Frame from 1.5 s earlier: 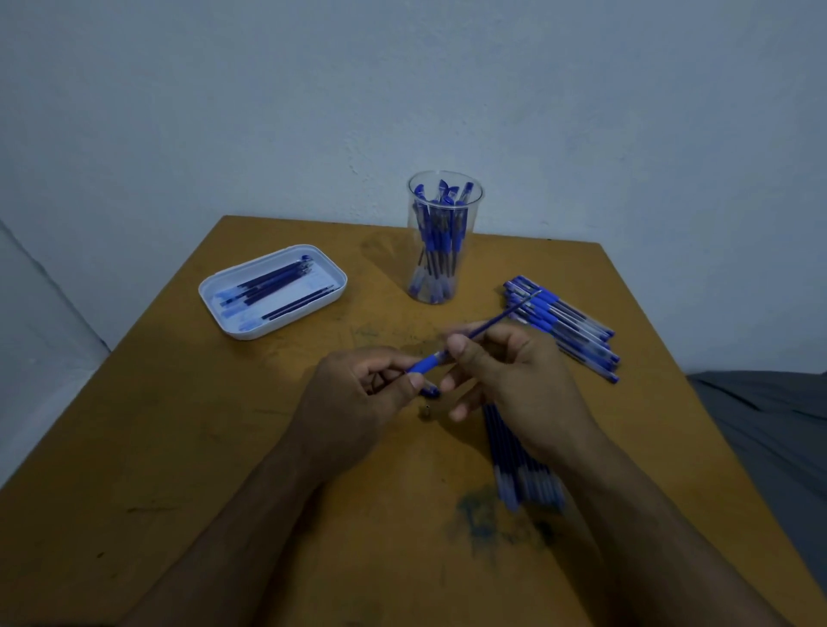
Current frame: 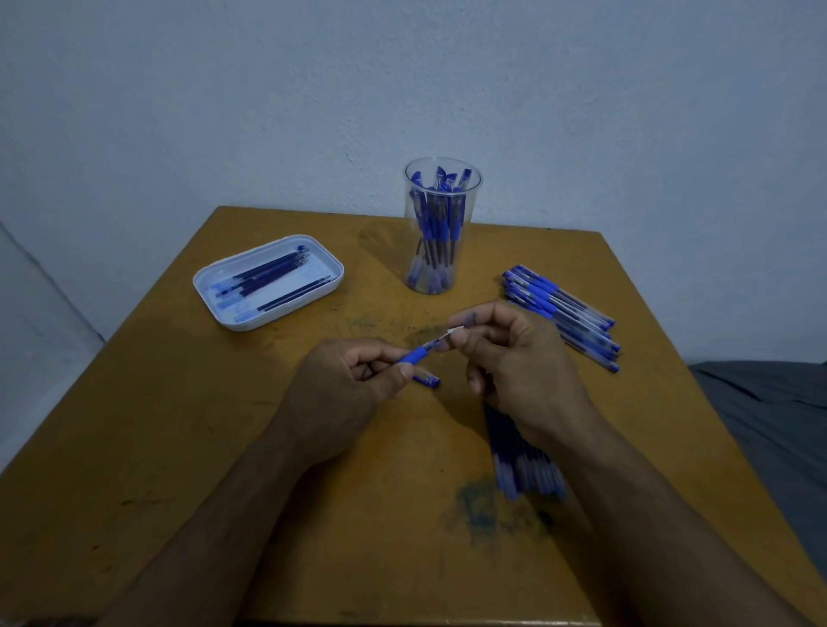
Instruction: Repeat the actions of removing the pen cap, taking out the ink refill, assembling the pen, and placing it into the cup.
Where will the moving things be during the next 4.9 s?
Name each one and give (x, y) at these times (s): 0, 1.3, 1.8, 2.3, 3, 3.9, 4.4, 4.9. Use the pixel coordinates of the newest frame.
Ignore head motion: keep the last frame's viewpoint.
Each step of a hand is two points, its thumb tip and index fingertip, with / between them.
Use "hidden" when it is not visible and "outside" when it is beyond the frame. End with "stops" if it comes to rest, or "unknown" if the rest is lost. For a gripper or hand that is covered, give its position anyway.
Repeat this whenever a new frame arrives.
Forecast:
blue-grip pen: (403, 362) (409, 370) (410, 371) (393, 350) (389, 339) (412, 350) stops
blue pen cap: (426, 379) (426, 379) (426, 379) (426, 379) (444, 336) (467, 320) (460, 329) (460, 334)
silver pen tip cone: (454, 331) (442, 352) (442, 357) (429, 325) (421, 310) hidden hidden hidden
left hand: (405, 366)/(416, 355) (417, 375)/(430, 359) (422, 377)/(433, 360) (404, 356)/(404, 329) (389, 345)/(396, 316) (412, 358)/(416, 328) (410, 359)/(418, 331) (411, 362)/(420, 338)
right hand: (459, 329)/(454, 325) (446, 327)/(452, 369) (444, 349)/(441, 347) (432, 345)/(436, 325) (444, 338)/(443, 324) (477, 319)/(478, 297) (464, 332)/(466, 309) (455, 335)/(465, 314)

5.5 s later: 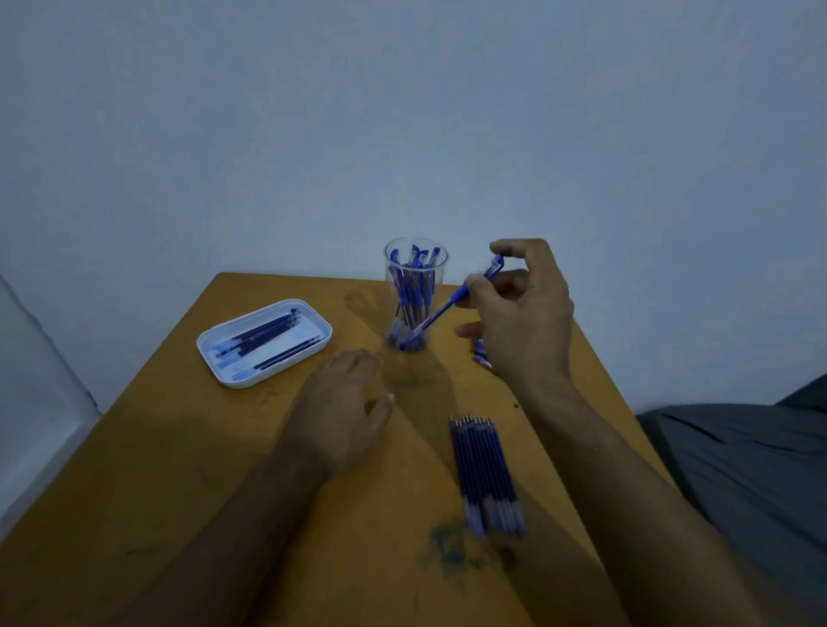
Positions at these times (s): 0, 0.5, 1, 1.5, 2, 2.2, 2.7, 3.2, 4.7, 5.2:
blue-grip pen: (450, 304) (432, 201) (413, 288) hidden hidden hidden hidden hidden hidden hidden
blue-grip pen: hidden hidden hidden hidden hidden (513, 342) (502, 336) (399, 421) (360, 410) (353, 416)
blue pen cap: (491, 270) (455, 156) hidden hidden hidden hidden hidden hidden hidden hidden
blue pen cap: hidden hidden hidden hidden hidden hidden (480, 315) (420, 384) (427, 384) (383, 411)
left hand: (392, 389)/(384, 347) (387, 391)/(380, 366) (386, 390)/(380, 366) (386, 390)/(382, 368) (386, 389)/(380, 367) (386, 390)/(381, 365) (387, 389)/(381, 363) (389, 403)/(397, 391) (361, 397)/(381, 404) (362, 411)/(363, 410)
right hand: (480, 275)/(494, 249) (453, 172)/(453, 146) (423, 247)/(420, 250) (502, 346)/(505, 339) (501, 352)/(505, 332) (499, 354)/(503, 336) (497, 334)/(498, 326) (403, 398)/(411, 377) (429, 380)/(422, 384) (399, 443)/(385, 391)

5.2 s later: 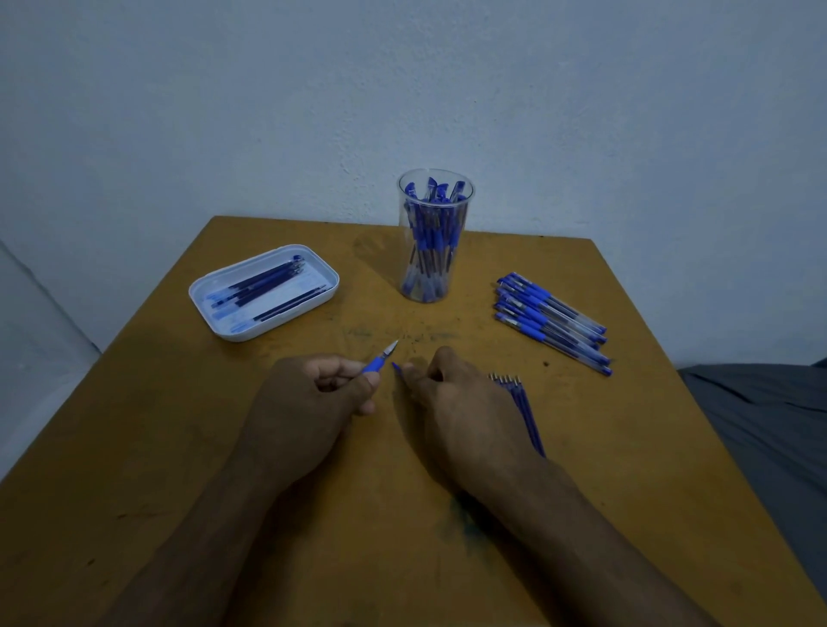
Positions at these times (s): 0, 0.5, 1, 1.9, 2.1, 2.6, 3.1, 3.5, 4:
blue-grip pen: (364, 374) (389, 396) (395, 393) (395, 390) (375, 368) (381, 375) (395, 380) (383, 383) (387, 385)
blue ink refill: hidden hidden hidden (428, 373) (401, 347) (411, 353) (428, 354) (516, 335) (552, 419)
silver pen tip cone: (390, 348) (424, 384) (428, 379) (445, 360) (446, 363) (422, 406) stops
left hand: (374, 368)/(376, 368) (404, 404)/(411, 385) (407, 399)/(413, 387) (404, 392)/(409, 383) (384, 367)/(383, 363) (392, 375)/(391, 375) (402, 384)/(408, 379) (389, 385)/(393, 387) (392, 385)/(396, 389)
right hand: (416, 404)/(399, 347) (422, 355)/(429, 397) (423, 362)/(433, 387) (447, 360)/(440, 358) (441, 360)/(446, 365) (416, 401)/(413, 386) (431, 357)/(420, 354) (544, 309)/(540, 306) (541, 373)/(531, 389)

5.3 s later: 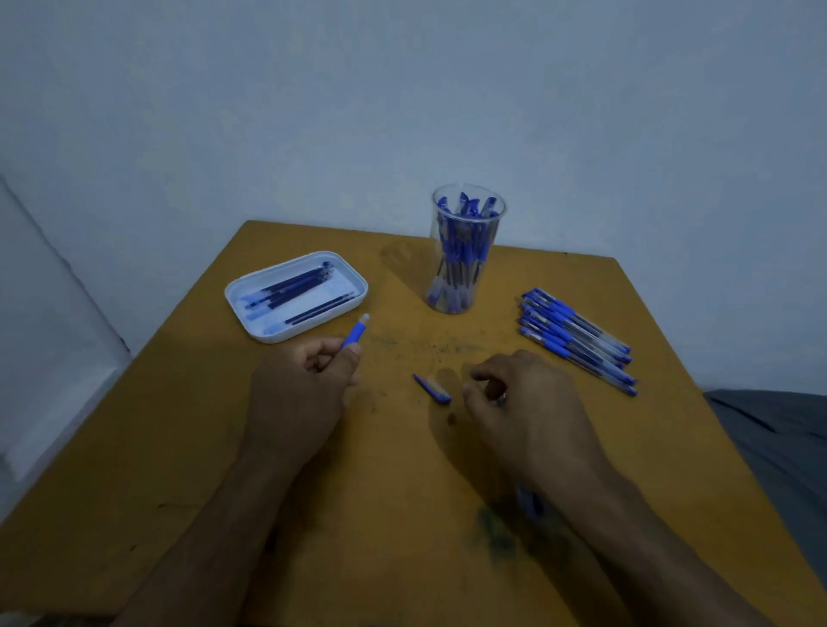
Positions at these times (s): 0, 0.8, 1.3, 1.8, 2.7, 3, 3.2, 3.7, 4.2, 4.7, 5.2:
blue-grip pen: (346, 344) (160, 323) (186, 319) (238, 305) (427, 367) (437, 374) (437, 375) (439, 376) (418, 355) (435, 372) (438, 378)
blue ink refill: (318, 308) (305, 313) (297, 316) (303, 286) (534, 309) (538, 315) (533, 318) (492, 340) (443, 330) (470, 350) hidden
silver pen tip cone: (451, 419) (451, 419) (451, 419) (451, 419) (451, 419) (451, 419) (451, 419) (451, 419) (444, 415) (489, 345) (481, 350)
left hand: (353, 338)/(354, 346) (163, 317)/(175, 329) (185, 311)/(190, 320) (243, 299)/(247, 306) (436, 372)/(441, 375) (443, 378)/(452, 379) (443, 378)/(452, 378) (445, 382)/(453, 377) (423, 359)/(425, 355) (440, 377)/(448, 374) (445, 384)/(451, 374)
right hand: (464, 374)/(467, 361) (305, 315)/(287, 317) (300, 314)/(288, 311) (308, 287)/(297, 268) (506, 324)/(496, 342) (510, 326)/(498, 337) (506, 328)/(496, 336) (499, 326)/(485, 339) (441, 399)/(455, 407) (498, 344)/(492, 341) (488, 350)/(483, 346)

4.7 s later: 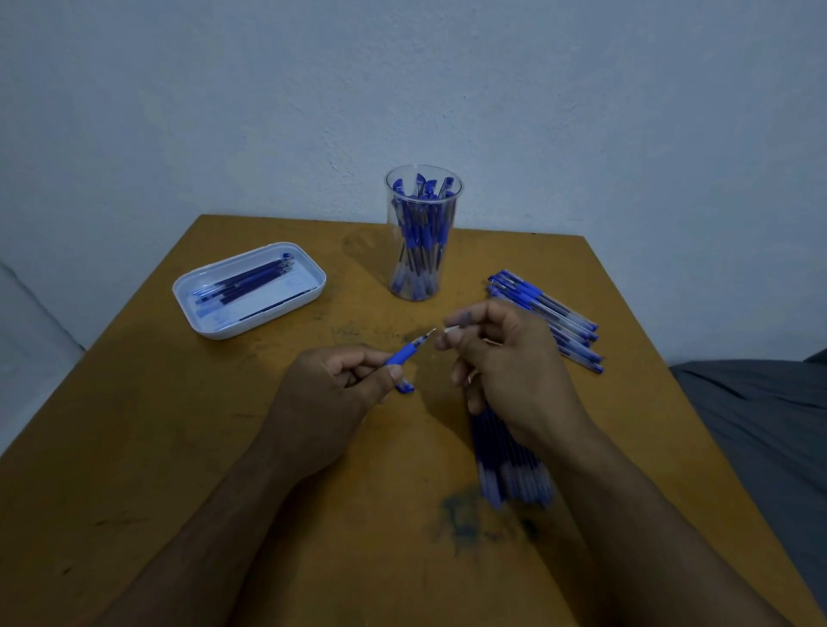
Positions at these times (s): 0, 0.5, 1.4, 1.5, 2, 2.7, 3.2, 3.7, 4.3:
blue-grip pen: (392, 362) (394, 368) (394, 371) (395, 371) (393, 373) (382, 357) (349, 336) (381, 353) (396, 355)
blue pen cap: (403, 385) (403, 385) (403, 385) (403, 385) (403, 385) (403, 385) (392, 377) (448, 321) (437, 326)
silver pen tip cone: (450, 330) (440, 336) (432, 349) (427, 351) (428, 355) (418, 330) (375, 306) (414, 327) hidden
left hand: (397, 367)/(404, 363) (402, 373)/(408, 363) (403, 379)/(407, 363) (402, 379)/(407, 363) (405, 382)/(407, 365) (392, 365)/(393, 353) (354, 336)/(356, 327) (387, 359)/(391, 343) (400, 363)/(405, 340)
right hand: (456, 328)/(450, 326) (446, 335)/(440, 331) (439, 318)/(445, 366) (434, 333)/(432, 346) (432, 347)/(432, 355) (418, 341)/(421, 338) (392, 375)/(398, 367) (449, 316)/(463, 304) (439, 327)/(447, 313)

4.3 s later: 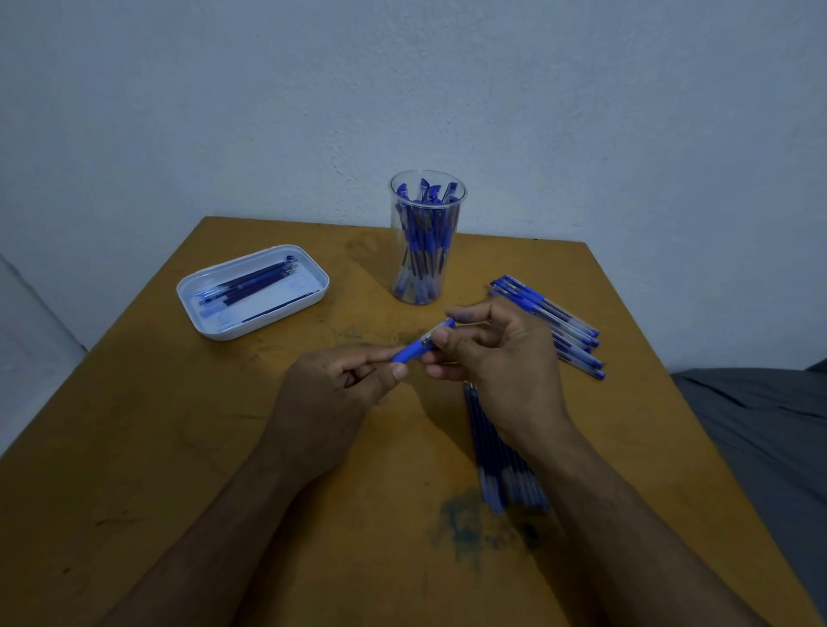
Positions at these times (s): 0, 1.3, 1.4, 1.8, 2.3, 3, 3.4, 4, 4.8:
blue-grip pen: (399, 358) (469, 194) (474, 140) (432, 149) (421, 231) hidden hidden hidden hidden
blue-grip pen: (556, 343) (556, 343) (556, 343) (556, 343) (556, 343) (555, 337) (557, 327) (399, 379) (383, 382)
blue pen cap: (439, 330) (541, 126) (549, 50) (448, 72) hidden hidden hidden hidden hidden
blue pen cap: hidden hidden hidden hidden hidden (496, 323) (494, 313) (419, 351) (419, 357)
left hand: (403, 367)/(408, 344) (392, 338)/(376, 297) (395, 346)/(375, 314) (389, 347)/(377, 321) (388, 346)/(377, 318) (388, 347)/(376, 318) (387, 347)/(377, 318) (394, 375)/(400, 376) (393, 382)/(412, 385)
right hand: (442, 331)/(450, 318) (519, 148)/(537, 117) (525, 91)/(540, 53) (445, 106)/(440, 89) (428, 173)/(433, 195) (513, 330)/(512, 327) (500, 316)/(507, 317) (396, 346)/(403, 355) (410, 348)/(407, 357)

